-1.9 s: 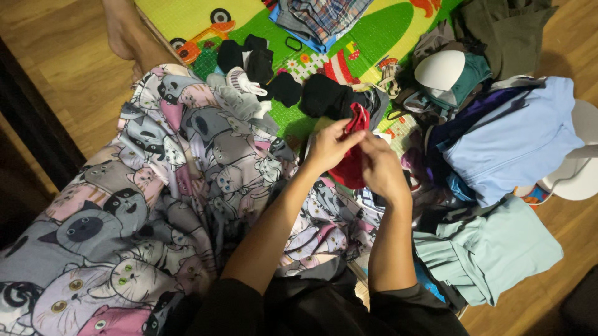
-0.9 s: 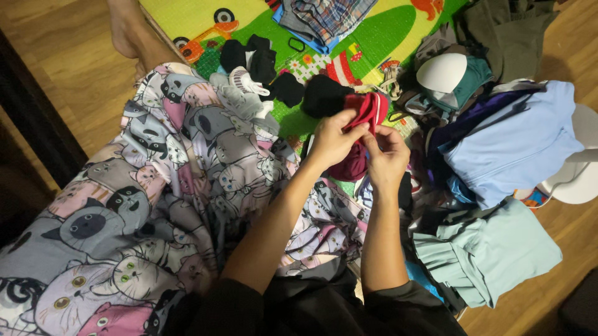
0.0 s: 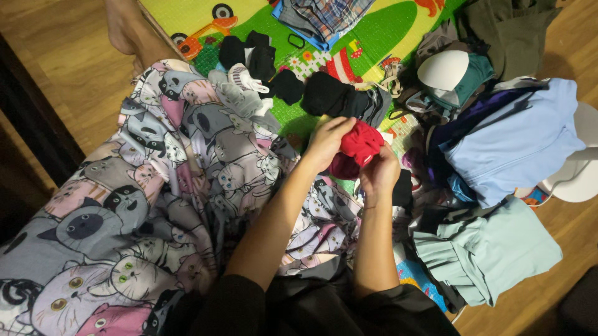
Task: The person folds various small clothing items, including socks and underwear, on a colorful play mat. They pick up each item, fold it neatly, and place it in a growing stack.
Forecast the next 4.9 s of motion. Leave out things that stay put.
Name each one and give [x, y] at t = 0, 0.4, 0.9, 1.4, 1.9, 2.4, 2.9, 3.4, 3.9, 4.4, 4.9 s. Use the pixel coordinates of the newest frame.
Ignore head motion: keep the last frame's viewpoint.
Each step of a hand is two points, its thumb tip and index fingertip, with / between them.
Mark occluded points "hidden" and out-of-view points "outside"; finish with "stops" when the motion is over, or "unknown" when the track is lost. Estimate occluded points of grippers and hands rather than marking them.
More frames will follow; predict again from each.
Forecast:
red underwear with white trim: [361, 143] [362, 144] [364, 151] [371, 153] [336, 133] [320, 119] [329, 124] [370, 128] [371, 139] [372, 128] [382, 152]
left hand: [353, 120]/[359, 125] [351, 122]/[355, 127] [364, 140]/[362, 131] [356, 120]/[347, 120] [319, 85]/[325, 79] [324, 88]/[329, 83] [333, 79]/[346, 74] [297, 89]/[309, 87] [302, 116]/[317, 115] [294, 91]/[299, 84] [290, 101]/[289, 90]
right hand: [377, 144]/[372, 131] [379, 140]/[374, 134] [375, 147]/[375, 141] [395, 150]/[402, 140] [438, 160]/[434, 151] [335, 136]/[334, 129] [342, 127]/[342, 121] [442, 158]/[438, 145] [442, 156]/[441, 142] [439, 160]/[449, 145] [440, 155]/[444, 153]

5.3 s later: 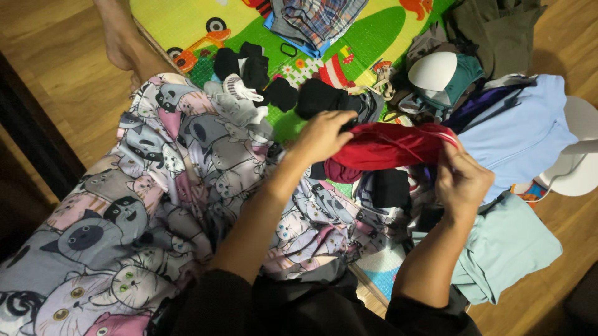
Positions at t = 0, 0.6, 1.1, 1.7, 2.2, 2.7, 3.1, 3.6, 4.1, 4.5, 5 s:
red underwear with white trim: [392, 147] [433, 159] [445, 162] [398, 153] [361, 139] [371, 162] [363, 153] [352, 141] [353, 131] [378, 85] [357, 135]
left hand: [351, 134]/[353, 113] [332, 135]/[337, 135] [384, 176]/[387, 169] [321, 128]/[333, 122] [304, 117]/[288, 110] [298, 132]/[283, 121] [317, 109]/[312, 105] [297, 99]/[298, 92] [300, 80]/[300, 81] [299, 79]/[303, 83] [305, 161]/[300, 159]
right hand: [446, 151]/[448, 142] [500, 161]/[516, 149] [491, 161]/[511, 149] [485, 176]/[490, 158] [447, 155]/[457, 156] [473, 195]/[479, 190] [427, 142]/[433, 131] [412, 126]/[421, 120] [423, 117]/[428, 115] [463, 128]/[472, 128] [404, 169]/[409, 164]

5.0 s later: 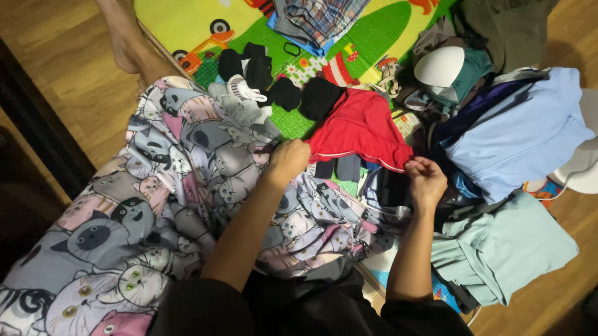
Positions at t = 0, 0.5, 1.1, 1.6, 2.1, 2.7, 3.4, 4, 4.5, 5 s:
left hand: [308, 158]/[304, 156] [306, 150]/[311, 153] [304, 152]/[301, 152] [307, 153]/[306, 145] [370, 167]/[370, 162] [361, 165]/[361, 155] [357, 141]/[352, 143] [352, 108]/[352, 100] [351, 111]/[354, 97] [354, 106]/[363, 97]
right hand: [410, 164]/[414, 160] [410, 176]/[416, 168] [409, 174]/[415, 168] [403, 173]/[413, 176] [400, 168]/[404, 167] [401, 170]/[409, 168] [395, 130]/[401, 124] [368, 102]/[371, 96] [369, 100]/[371, 93] [370, 114]/[363, 108]

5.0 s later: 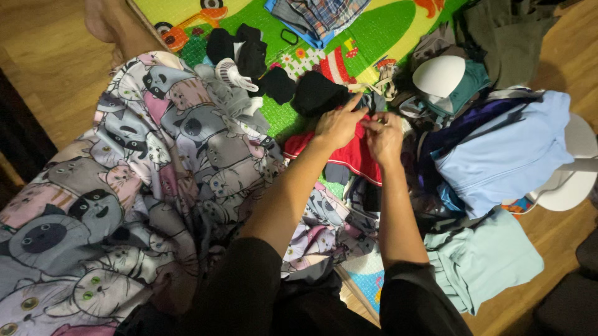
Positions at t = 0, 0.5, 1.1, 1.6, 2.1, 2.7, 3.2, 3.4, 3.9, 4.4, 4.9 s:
red underwear with white trim: [351, 147] [354, 149] [352, 145] [352, 135] [354, 140] [355, 136] [353, 135] [354, 135] stops
left hand: [354, 121]/[364, 112] [357, 125]/[358, 107] [361, 106]/[358, 86] [328, 159]/[328, 155] [318, 153]/[321, 151] [315, 158]/[320, 150] [317, 149]/[317, 146] [320, 146]/[319, 144] [327, 164]/[324, 155] [328, 150]/[325, 147] [324, 147]/[326, 147]
right hand: [369, 131]/[363, 124] [366, 130]/[371, 116] [385, 110]/[391, 98] [352, 175]/[357, 167] [349, 183]/[357, 171] [364, 173]/[364, 170] [374, 173]/[371, 166] [377, 173]/[371, 165] [370, 178]/[368, 167] [375, 167]/[376, 163] [365, 176]/[371, 163]

